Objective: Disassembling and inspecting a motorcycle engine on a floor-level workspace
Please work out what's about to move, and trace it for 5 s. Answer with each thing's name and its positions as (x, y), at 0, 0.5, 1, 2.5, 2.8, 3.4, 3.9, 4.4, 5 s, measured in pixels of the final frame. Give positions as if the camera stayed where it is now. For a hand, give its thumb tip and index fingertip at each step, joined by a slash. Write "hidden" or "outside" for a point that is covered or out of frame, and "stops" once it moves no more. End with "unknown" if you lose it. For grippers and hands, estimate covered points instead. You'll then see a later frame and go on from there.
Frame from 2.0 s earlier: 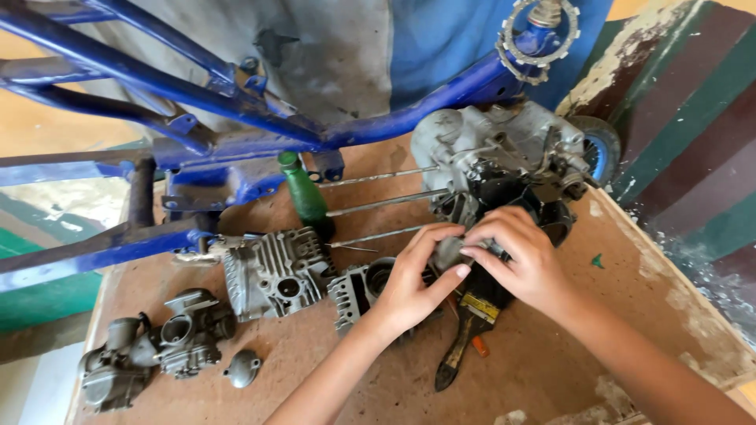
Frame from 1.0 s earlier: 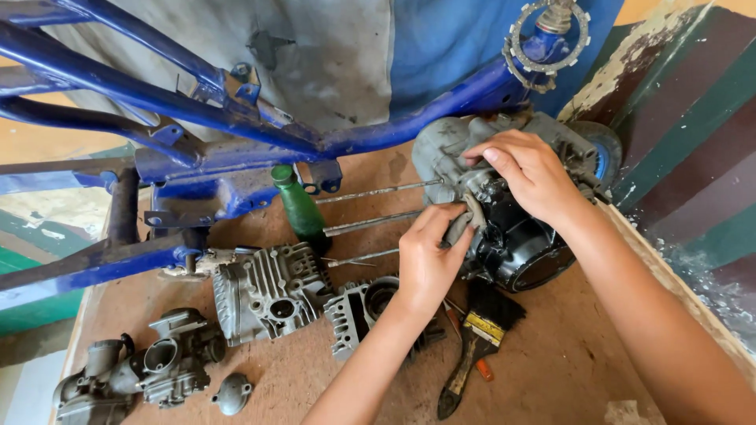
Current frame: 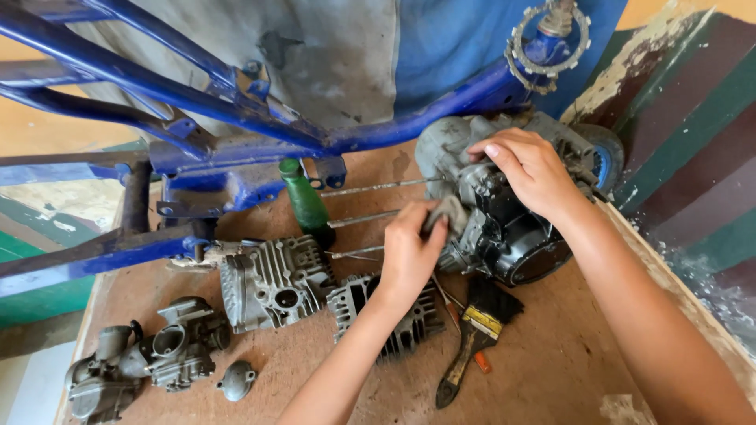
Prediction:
small grey rag: (448, 214) (458, 170) (448, 164) (455, 196) (451, 193) (442, 207) (456, 216) (473, 219) (472, 227)
left hand: (444, 220)/(446, 209) (451, 184)/(468, 153) (449, 180)/(462, 160) (461, 212)/(457, 179) (470, 210)/(450, 199) (450, 215)/(427, 196) (465, 217)/(442, 194) (473, 221)/(462, 230) (463, 226)/(454, 215)

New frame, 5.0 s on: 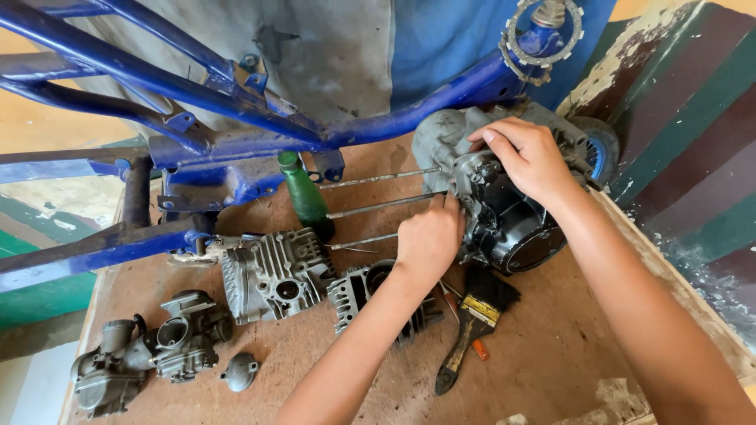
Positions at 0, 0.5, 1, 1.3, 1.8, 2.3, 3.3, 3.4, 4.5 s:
small grey rag: (466, 215) (466, 221) (477, 253) (481, 261) (479, 267) (459, 238) (452, 257) stops
left hand: (458, 215)/(448, 204) (464, 242)/(466, 216) (459, 263)/(466, 250) (462, 265)/(478, 248) (469, 261)/(472, 260) (452, 252)/(445, 241) (451, 267)/(457, 261) (453, 268)/(458, 261) (460, 277)/(461, 269)
right hand: (488, 135)/(472, 139) (484, 135)/(469, 139) (486, 134)/(472, 139) (487, 134)/(471, 139) (489, 135)/(474, 139) (485, 135)/(471, 139) (485, 134)/(470, 138) (485, 134)/(471, 137) (472, 141)/(459, 141)

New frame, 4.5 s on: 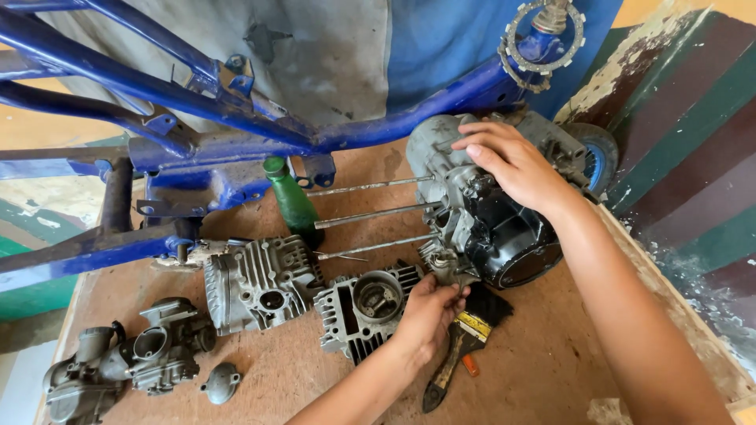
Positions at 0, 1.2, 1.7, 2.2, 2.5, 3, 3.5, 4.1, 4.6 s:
small grey rag: (446, 269) (450, 265) (462, 261) (462, 262) (444, 263) (443, 252) (462, 277) (456, 276) (445, 265)
left hand: (454, 289)/(455, 281) (433, 253)/(459, 250) (462, 260)/(452, 254) (463, 261)/(456, 254) (451, 263)/(444, 255) (450, 261)/(448, 256) (457, 254)/(463, 264) (443, 264)/(458, 261) (440, 267)/(452, 263)

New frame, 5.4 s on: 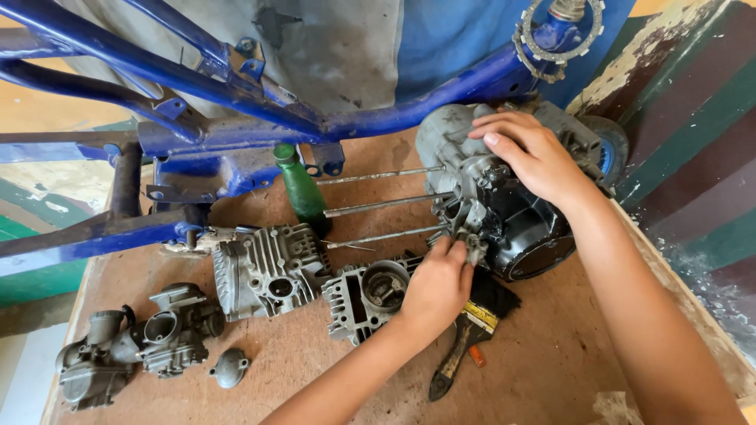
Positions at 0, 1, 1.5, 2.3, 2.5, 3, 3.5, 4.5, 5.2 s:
left hand: (471, 267)/(465, 252) (471, 272)/(461, 255) (476, 266)/(457, 254) (470, 274)/(458, 254) (469, 269)/(456, 254) (465, 271)/(454, 258) (467, 270)/(451, 263) (475, 270)/(464, 252) (472, 268)/(458, 252)

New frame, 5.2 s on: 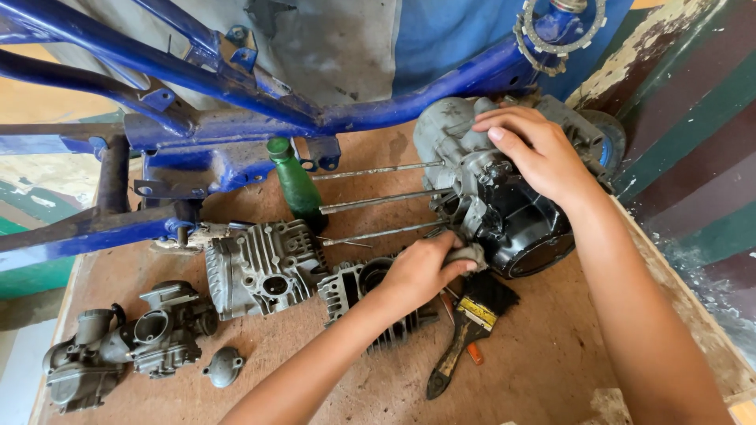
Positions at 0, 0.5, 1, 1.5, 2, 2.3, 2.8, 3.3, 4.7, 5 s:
small grey rag: (468, 255) (477, 254) (474, 255) (471, 257) (467, 258) (459, 281) (440, 224) (577, 154) (547, 158) (542, 156)
left hand: (471, 266)/(457, 251) (470, 269)/(455, 256) (465, 267)/(457, 257) (466, 267)/(453, 262) (459, 268)/(453, 258) (452, 290)/(450, 269) (457, 239)/(434, 194) (455, 264)/(451, 240) (449, 276)/(446, 237) (449, 275)/(448, 237)
right hand: (490, 130)/(477, 129) (493, 130)/(479, 129) (493, 129)/(479, 131) (491, 132)/(478, 131) (492, 134)/(481, 132) (494, 132)/(481, 131) (450, 257)/(440, 218) (567, 149)/(569, 128) (533, 162)/(530, 149) (532, 162)/(530, 153)

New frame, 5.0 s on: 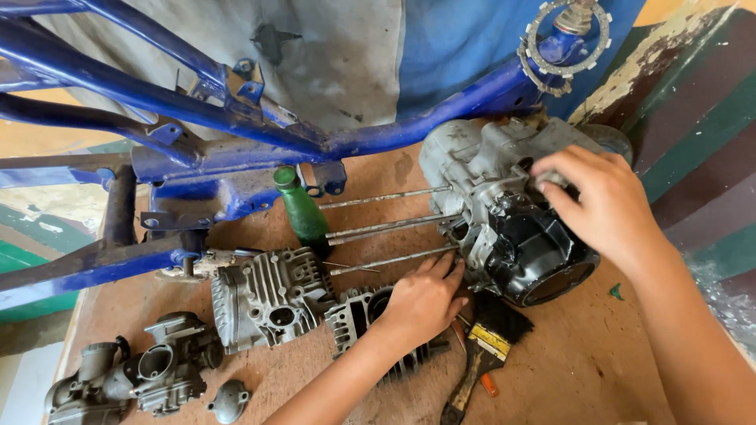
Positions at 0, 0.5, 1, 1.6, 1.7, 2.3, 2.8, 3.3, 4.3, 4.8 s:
small grey rag: (550, 179) (541, 181) (587, 202) (562, 211) (562, 210) (584, 222) (560, 238) (555, 238) (568, 244) (598, 220)
right hand: (541, 185)/(539, 176) (546, 182)/(540, 171) (593, 194)/(586, 176) (550, 218)/(554, 187) (560, 211)/(558, 192) (581, 226)/(576, 209) (571, 244)/(553, 235) (574, 236)/(551, 234) (589, 242)/(563, 239) (590, 227)/(585, 205)

